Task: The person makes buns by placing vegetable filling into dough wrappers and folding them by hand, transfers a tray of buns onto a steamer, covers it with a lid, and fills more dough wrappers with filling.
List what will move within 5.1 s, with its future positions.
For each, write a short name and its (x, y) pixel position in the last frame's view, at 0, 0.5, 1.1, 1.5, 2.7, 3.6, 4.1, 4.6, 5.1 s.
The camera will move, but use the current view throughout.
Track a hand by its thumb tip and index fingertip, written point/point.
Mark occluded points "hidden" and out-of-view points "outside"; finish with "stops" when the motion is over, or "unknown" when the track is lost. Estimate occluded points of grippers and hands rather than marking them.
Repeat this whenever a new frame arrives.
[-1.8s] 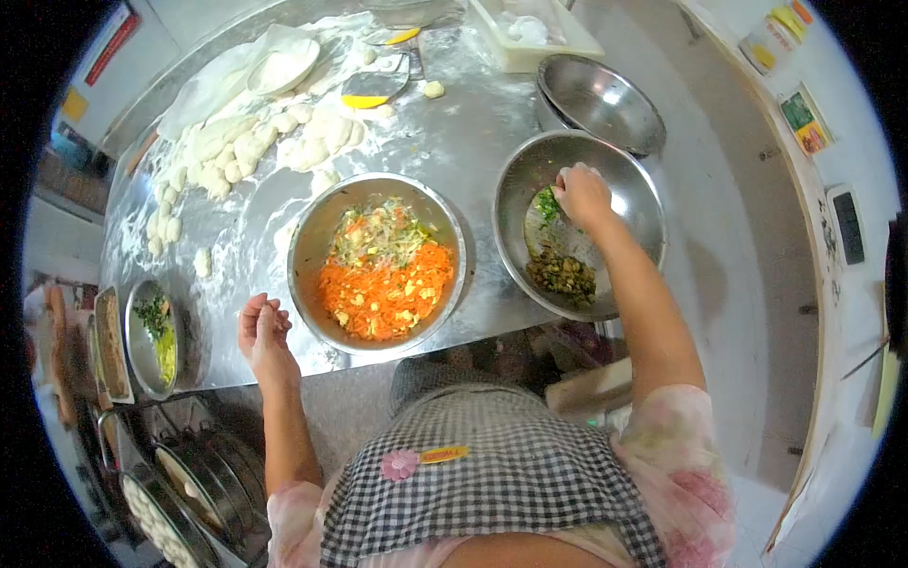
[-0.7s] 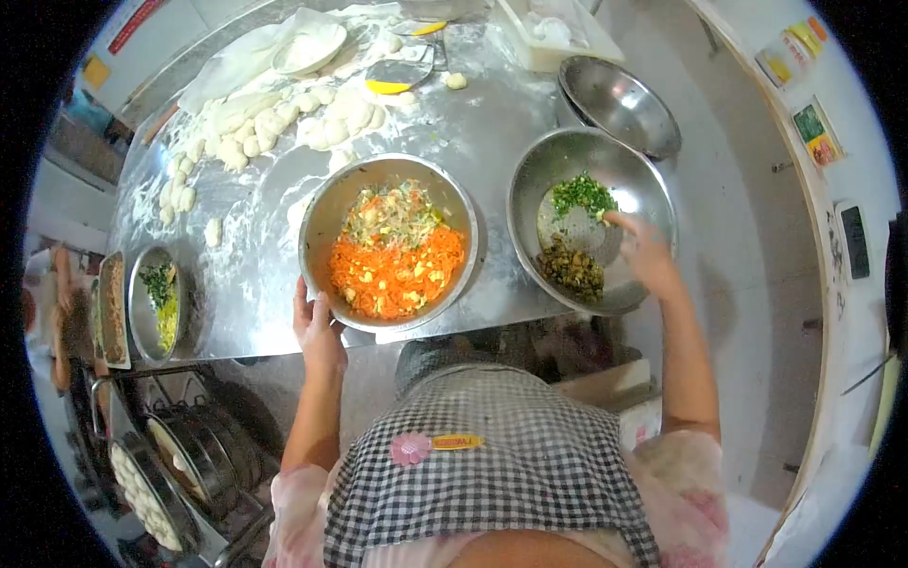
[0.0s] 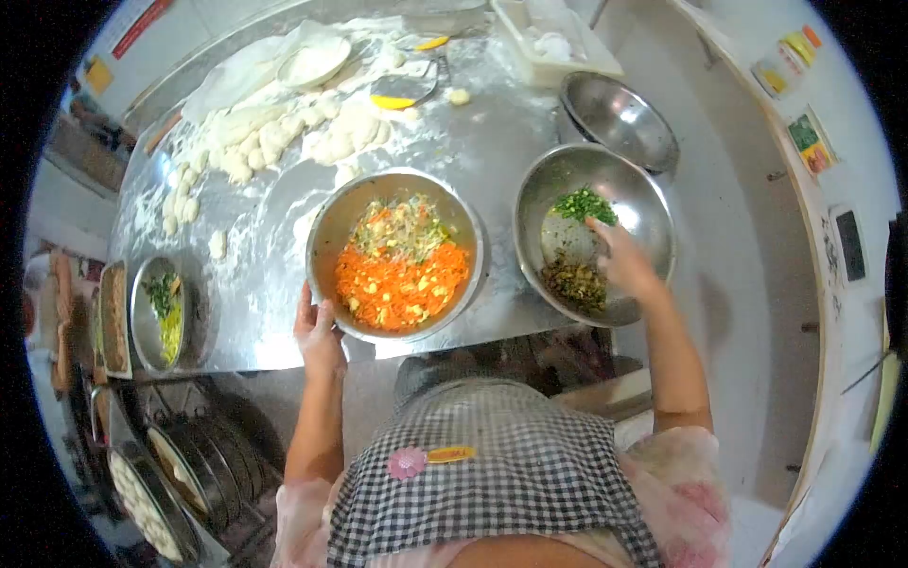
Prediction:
steel bowl of carrot and cabbage filling: (394, 254) (373, 257) (371, 259) (401, 243) (401, 243) (390, 256) (367, 252) stops
steel bowl of scallions and pickled greens: (593, 234) (581, 250) (575, 241) stops
left hand: (327, 300)/(309, 284) (295, 259)/(287, 240) (290, 258)/(286, 243) (343, 318)/(325, 301) unknown
right hand: (609, 256)/(596, 225) (647, 277)/(660, 263) (660, 269)/(665, 256) (616, 237)/(610, 199) unknown

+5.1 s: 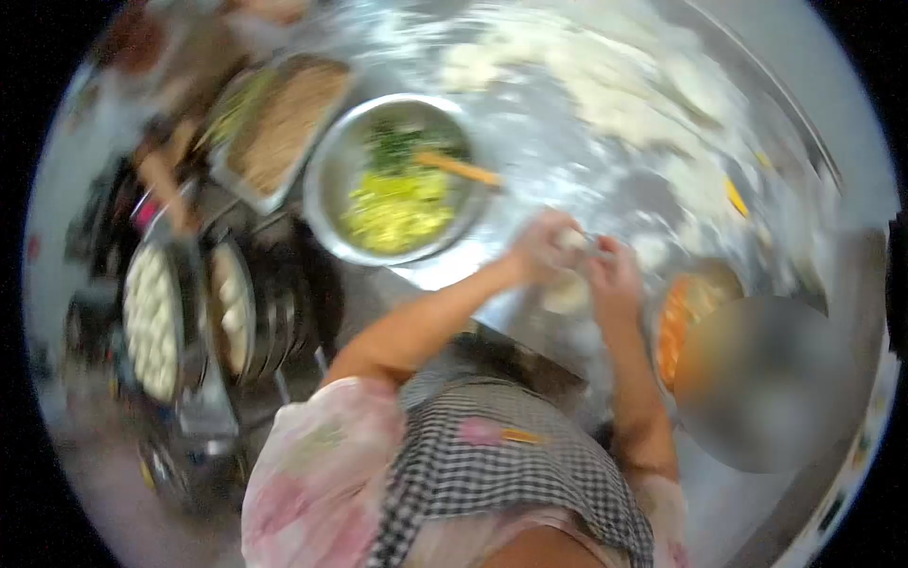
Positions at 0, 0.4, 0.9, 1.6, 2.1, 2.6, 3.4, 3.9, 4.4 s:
steel bowl of zucchini and chopped greens: (393, 179) (393, 179) (393, 179) (393, 179) (393, 179) (393, 179) (393, 179) (393, 179) (373, 179)
dough wrapper / bun: (565, 293) (565, 293) (565, 293) (577, 290) (572, 292) (543, 304) (360, 304) (365, 271) (298, 209)
wooden filling spatula: (458, 168) (458, 168) (458, 168) (458, 168) (458, 168) (458, 168) (431, 156) (435, 125) (394, 224)
left hand: (576, 250)/(573, 228) (550, 328)/(559, 313) (554, 251)/(543, 207) (597, 299)/(596, 257) (584, 281)/(571, 269) (560, 312)/(562, 285) (366, 300)/(370, 289) (370, 278)/(366, 252) (303, 199)/(303, 191)
right hand: (594, 264)/(599, 246) (555, 310)/(555, 306) (580, 291)/(581, 278) (617, 347)/(619, 331) (604, 346)/(606, 334) (579, 287)/(578, 279) (463, 168)/(461, 161) (464, 134)/(468, 130) (406, 255)/(407, 250)

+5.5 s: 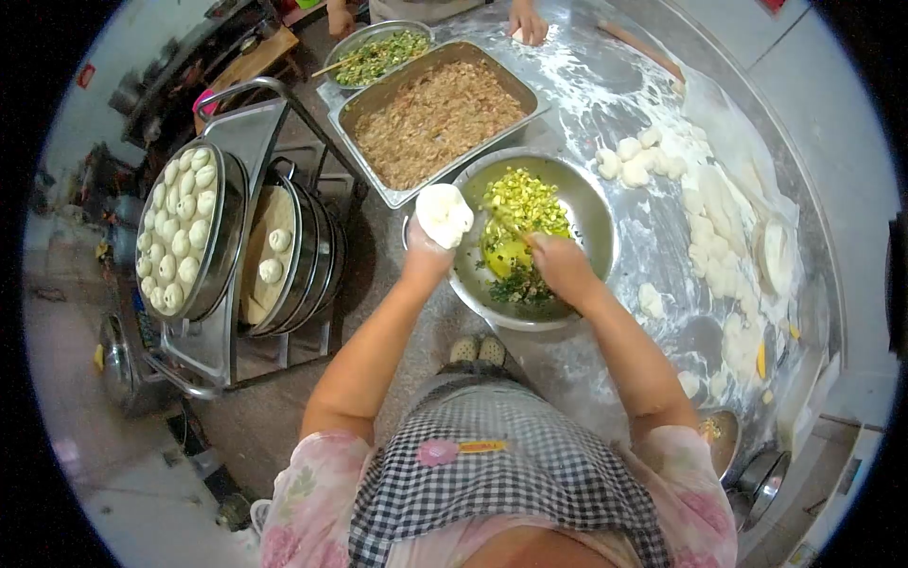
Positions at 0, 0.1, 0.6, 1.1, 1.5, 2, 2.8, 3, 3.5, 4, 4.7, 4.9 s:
dough wrapper / bun: (444, 214) (457, 215) (493, 207) (501, 208) (505, 208) (504, 207) (500, 219) (501, 207) (505, 210) (503, 207) (494, 184) (513, 192)
wooden filling spatula: (516, 231) (523, 232) (556, 212) (582, 233) (535, 233) (547, 230) (521, 242) (546, 226) (556, 232) (555, 209) (564, 196) (569, 163)
left hand: (465, 217)/(451, 192) (480, 218)/(466, 194) (503, 207)/(491, 198) (500, 210)/(491, 198) (504, 209)/(495, 194) (503, 212)/(496, 186) (506, 223)/(494, 189) (502, 212)/(491, 179) (504, 215)/(498, 181) (508, 214)/(494, 179) (523, 197)/(493, 163) (535, 206)/(511, 158)
right hand: (535, 253)/(531, 252) (539, 249)/(536, 248) (577, 229)/(568, 226) (596, 260)/(590, 255) (560, 250)/(552, 244) (570, 246)/(554, 232) (536, 267)/(527, 255) (558, 243)/(550, 228) (570, 251)/(559, 242) (564, 234)/(554, 224) (582, 232)/(573, 204) (550, 217)/(549, 191)

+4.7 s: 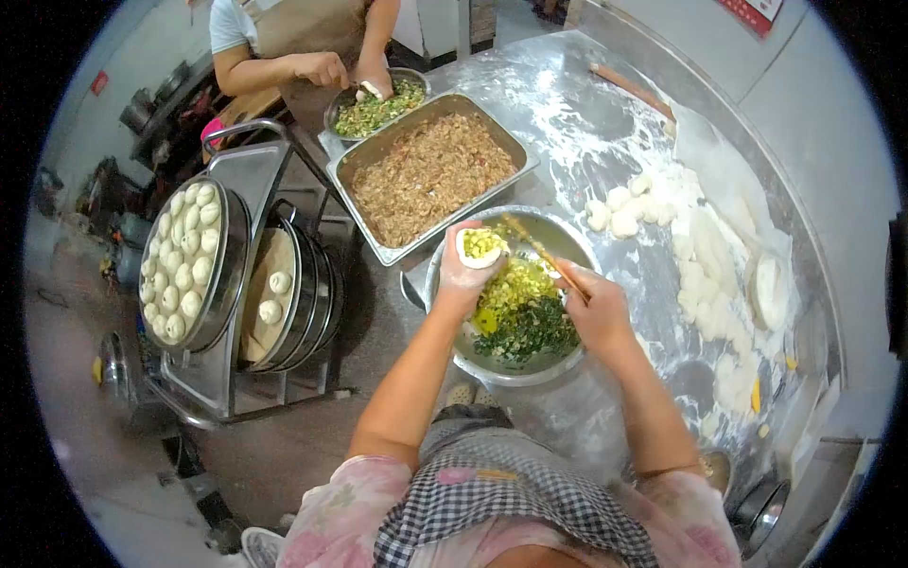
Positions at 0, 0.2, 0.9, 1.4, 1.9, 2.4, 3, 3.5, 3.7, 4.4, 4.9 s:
dough wrapper / bun: (481, 246) (496, 258) (480, 255) (439, 274) (466, 304) (468, 345) (460, 375) (467, 359) (462, 349) (426, 367) (441, 348)
wooden filling spatula: (548, 257) (548, 226) (510, 253) (529, 288) (518, 327) stops
left hand: (508, 258)/(480, 225) (514, 273)/(496, 223) (503, 294)/(501, 230) (458, 288)/(456, 258) (484, 320)/(481, 270) (494, 379)/(483, 291) (474, 356)/(485, 356) (445, 317)/(483, 320) (442, 318)/(470, 318) (415, 336)/(440, 344) (430, 313)/(451, 320)
right hand: (564, 293)/(556, 264) (531, 281)/(532, 254) (577, 283)/(550, 256) (571, 304)/(551, 282) (492, 327)/(495, 287) (494, 349)/(487, 326) (533, 358)/(527, 342) (492, 338)/(497, 324) (470, 376)/(482, 361) (482, 314)/(494, 306) (512, 284)/(519, 283)

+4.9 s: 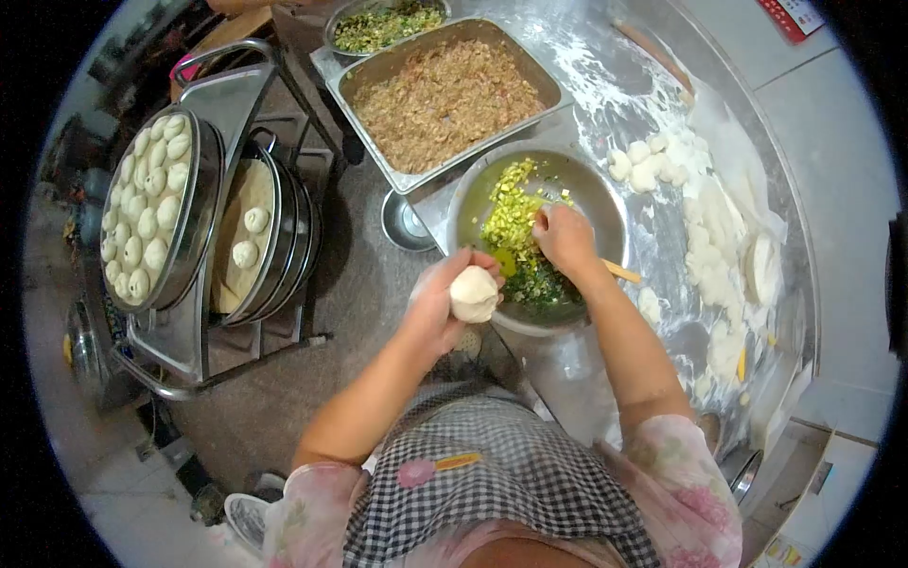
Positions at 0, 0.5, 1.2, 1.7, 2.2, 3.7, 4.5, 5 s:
dough wrapper / bun: (474, 294) (530, 247) (480, 245) (269, 239) (247, 190) hidden hidden hidden
round steamer tray of buns: (152, 207) (152, 207) (152, 207) (152, 207) (152, 207) (196, 201) (194, 195) (158, 218)
left hand: (463, 252)/(485, 262) (541, 209)/(545, 215) (476, 201)/(494, 210) (238, 235)/(276, 231) (209, 333)/(230, 329) (74, 336)/(79, 327) (98, 199)/(110, 194) (64, 278)/(74, 265)
right hand: (539, 225)/(545, 224) (593, 207)/(594, 209) (504, 249)/(503, 226) (270, 242)/(268, 221) (249, 195)/(247, 172) (220, 276)/(226, 274) (279, 191)/(285, 188) (269, 152)/(266, 151)

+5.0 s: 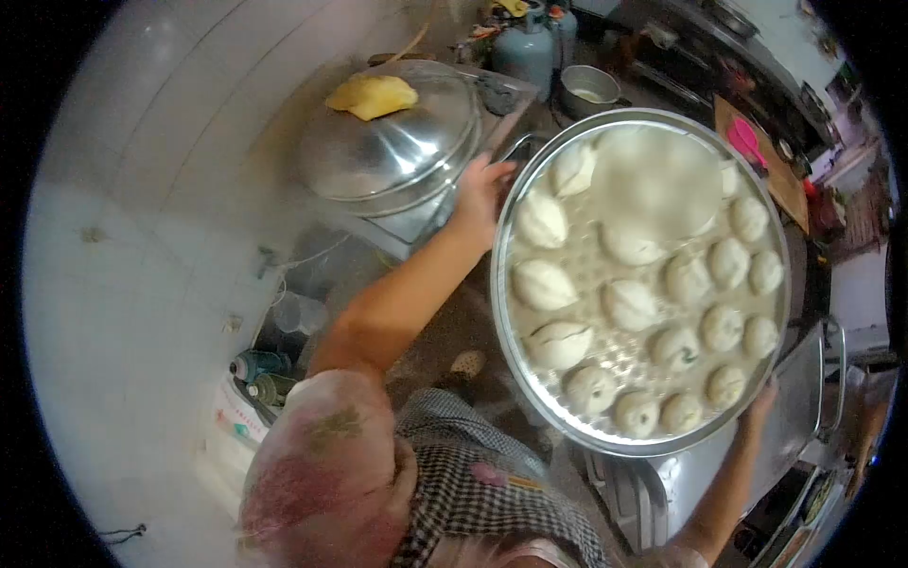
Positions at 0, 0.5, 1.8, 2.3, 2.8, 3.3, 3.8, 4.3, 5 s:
round steamer tray of buns: (640, 281) (634, 243) (645, 282) (621, 229) (534, 328) stops
domed steel steamer lid: (389, 138) (389, 138) (390, 165) (441, 154) (681, 244) (889, 330) hidden hidden hidden
yellow cloth: (372, 95) (372, 95) (344, 56) (342, 36) (758, 67) hidden hidden hidden hidden
left hand: (484, 163)/(516, 177) (503, 153)/(522, 163) (331, 81)/(329, 79) (342, 30)/(327, 42) (729, 42)/(656, 46) unknown
right hand: (764, 382)/(761, 373) (786, 340)/(783, 344) (787, 275)/(792, 278) (767, 329)/(762, 335) (847, 466)/(837, 452) unknown

